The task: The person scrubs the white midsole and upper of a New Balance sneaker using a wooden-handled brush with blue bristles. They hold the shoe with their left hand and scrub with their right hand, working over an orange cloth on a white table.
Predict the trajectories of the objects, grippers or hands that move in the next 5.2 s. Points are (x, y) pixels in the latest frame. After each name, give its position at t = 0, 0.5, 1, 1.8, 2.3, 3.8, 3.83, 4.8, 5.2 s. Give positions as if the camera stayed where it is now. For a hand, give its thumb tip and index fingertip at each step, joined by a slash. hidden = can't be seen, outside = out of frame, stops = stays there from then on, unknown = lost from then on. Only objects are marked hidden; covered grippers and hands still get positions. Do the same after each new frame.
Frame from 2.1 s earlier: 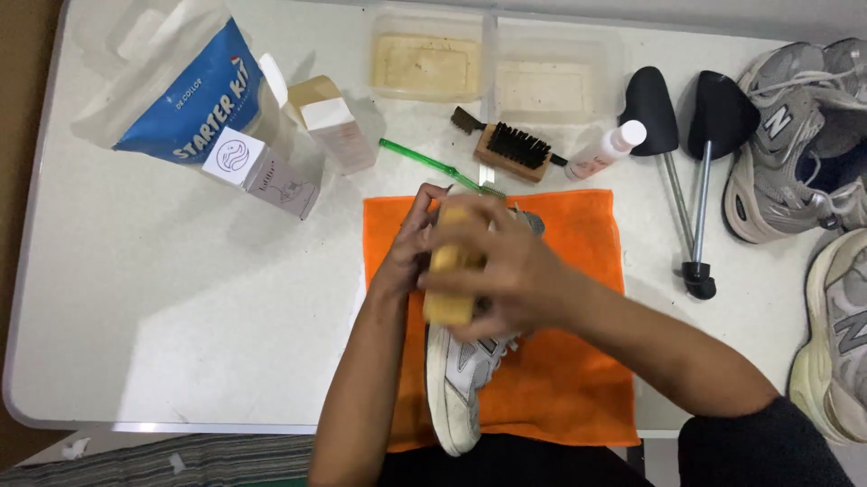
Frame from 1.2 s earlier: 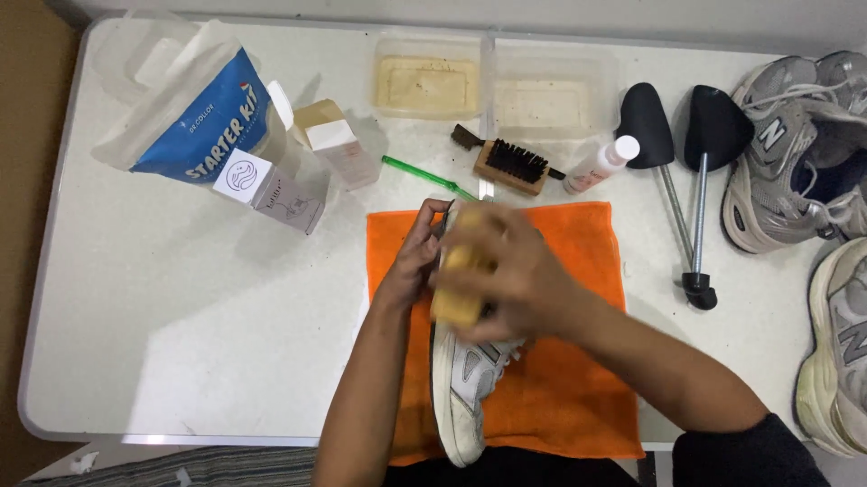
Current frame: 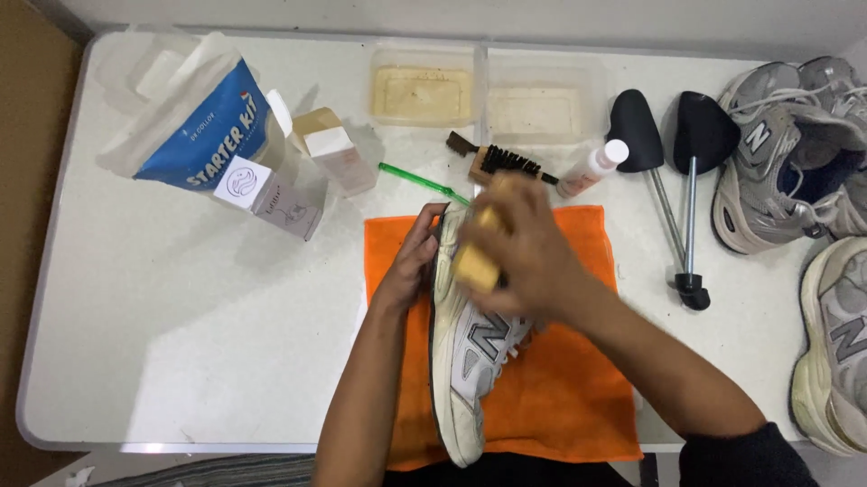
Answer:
wooden brush with blue bristles: (488, 243) (489, 207) (483, 250) (487, 222) (466, 235) (475, 275) (471, 289) (482, 232) (462, 234)
white and grey New Balance sneaker: (473, 334) (473, 335) (471, 336) (473, 335) (476, 333) (456, 336) (456, 342) (479, 334) (475, 329)
right hand: (456, 290)/(457, 238) (468, 248)/(477, 191) (460, 302)/(461, 240) (463, 267)/(467, 215) (436, 284)/(441, 227) (454, 333)/(448, 275) (453, 336)/(446, 282) (451, 275)/(453, 224) (436, 273)/(437, 226)

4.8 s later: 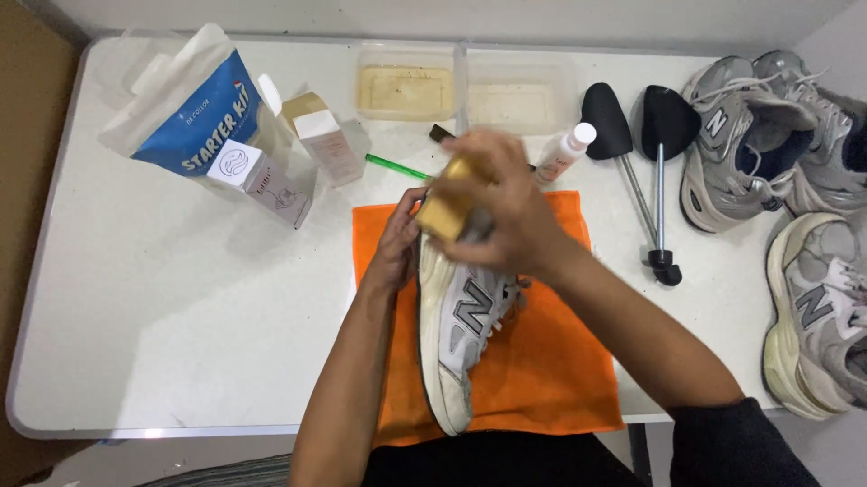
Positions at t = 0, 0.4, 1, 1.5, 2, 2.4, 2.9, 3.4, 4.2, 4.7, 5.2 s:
wooden brush with blue bristles: (455, 196) (438, 199) (433, 289) (438, 270) (473, 199) (450, 219) (433, 281) (445, 241) (445, 216) (459, 214) (457, 219)
right hand: (429, 239)/(428, 188) (414, 238)/(413, 192) (425, 341)/(406, 307) (424, 322)/(409, 281) (445, 237)/(443, 194) (424, 263)/(425, 219) (419, 329)/(402, 293) (428, 288)/(422, 252) (426, 253)/(419, 209) (433, 247)/(436, 201) (427, 267)/(442, 191)

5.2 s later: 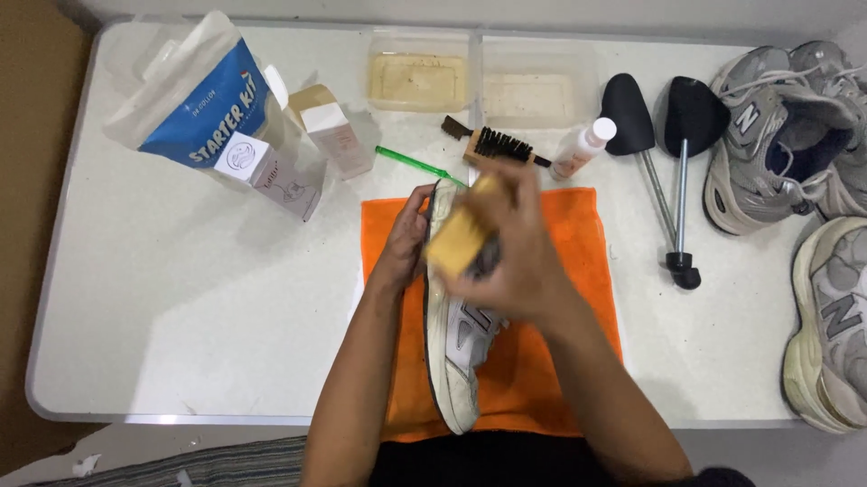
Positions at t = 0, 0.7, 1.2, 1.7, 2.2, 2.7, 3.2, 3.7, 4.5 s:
wooden brush with blue bristles: (467, 227) (451, 277) (450, 268) (456, 232) (470, 197) (469, 174) (464, 150) (450, 175) (457, 221)
right hand: (434, 274)/(452, 198) (437, 330)/(426, 263) (435, 321)/(427, 259) (434, 278)/(439, 211) (444, 246)/(454, 178) (444, 216)/(452, 149) (442, 179)/(451, 126) (427, 208)/(427, 158) (438, 266)/(434, 224)

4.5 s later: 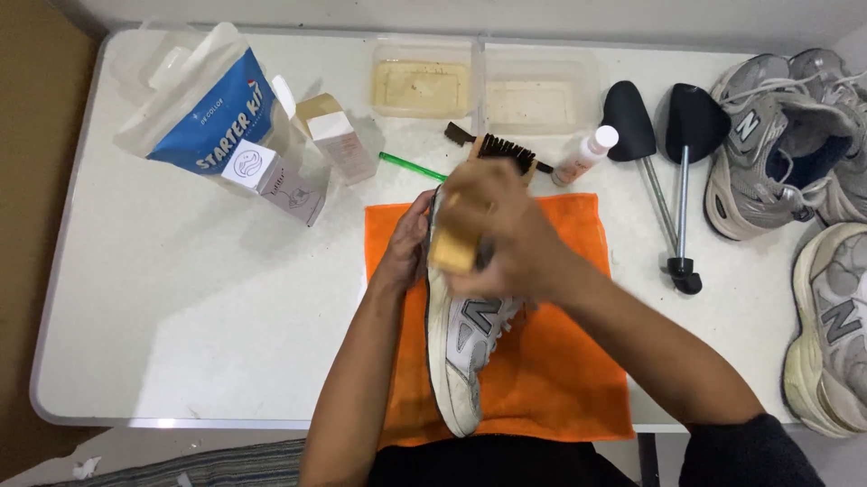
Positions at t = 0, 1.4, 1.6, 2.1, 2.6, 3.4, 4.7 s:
wooden brush with blue bristles: (462, 227) (486, 189) (467, 237) (444, 255) (465, 230) (448, 246) (458, 197)
left hand: (422, 220)/(447, 194) (422, 212)/(449, 195) (419, 214)/(449, 197) (416, 216)/(443, 191) (415, 218)/(441, 190) (407, 224)/(437, 193) (417, 216)/(436, 167)
right hand: (443, 273)/(440, 231) (462, 224)/(467, 171) (444, 288)/(444, 233) (429, 311)/(413, 267) (447, 285)/(439, 240) (437, 304)/(425, 264) (438, 256)/(422, 183)

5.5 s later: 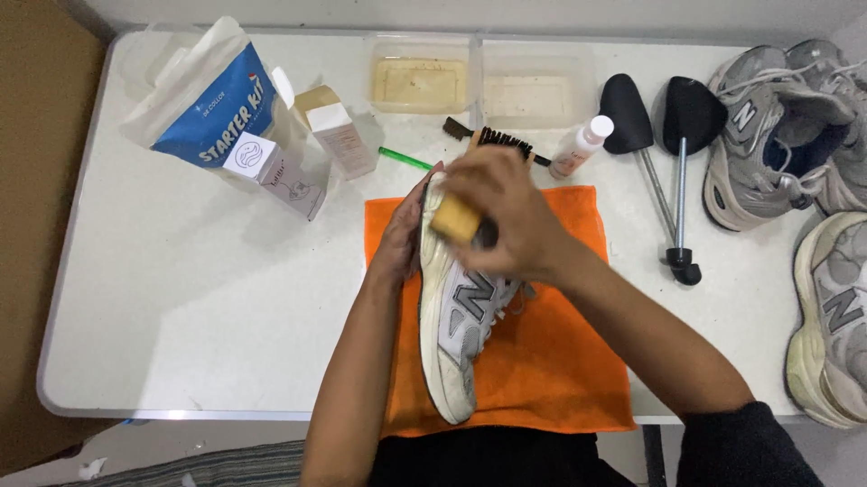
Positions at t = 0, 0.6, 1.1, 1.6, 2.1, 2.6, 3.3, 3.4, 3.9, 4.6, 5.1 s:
wooden brush with blue bristles: (465, 207) (465, 176) (462, 193) (463, 188) (472, 161) (468, 160) (462, 144) (455, 166) (461, 183) (481, 170) (462, 247)
left hand: (417, 202)/(439, 162) (423, 204)/(445, 167) (414, 207)/(440, 165) (412, 206)/(441, 163) (412, 210)/(443, 167) (412, 211)/(440, 164) (429, 217)/(445, 186) (425, 219)/(443, 189) (426, 220)/(444, 187) (422, 219)/(441, 188) (419, 218)/(440, 189)
right hand: (448, 252)/(437, 193) (450, 221)/(443, 161) (453, 239)/(436, 185) (454, 234)/(438, 182) (461, 189)/(459, 143) (455, 187)/(453, 144) (451, 173)/(443, 129) (450, 203)/(429, 155) (454, 233)/(433, 183) (467, 201)/(466, 153) (447, 290)/(440, 243)

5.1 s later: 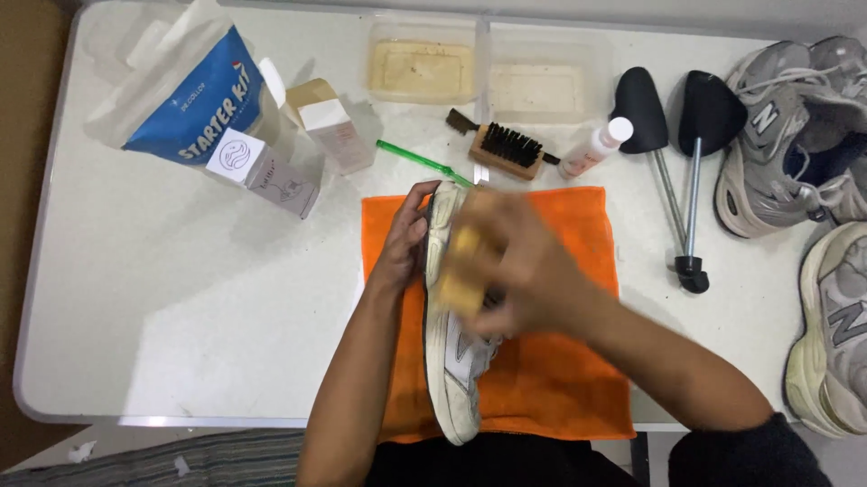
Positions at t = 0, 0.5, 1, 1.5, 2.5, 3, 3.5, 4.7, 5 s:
wooden brush with blue bristles: (469, 264) (446, 308) (451, 237) (474, 179) (455, 204) (465, 187) (486, 172) (480, 232) (485, 214)
left hand: (420, 223)/(442, 189) (428, 220)/(444, 190) (424, 216)/(447, 189) (434, 217)/(451, 186) (424, 218)/(442, 180) (427, 202)/(447, 190) (426, 204)/(444, 195) (432, 198)/(444, 197) (433, 198)/(445, 196)
right hand: (451, 308)/(445, 261) (434, 364)/(416, 331) (437, 294)/(424, 257) (453, 220)/(448, 173) (432, 250)/(417, 204) (445, 231)/(436, 184) (465, 198)/(470, 154) (451, 283)/(449, 235) (454, 257)/(456, 219)

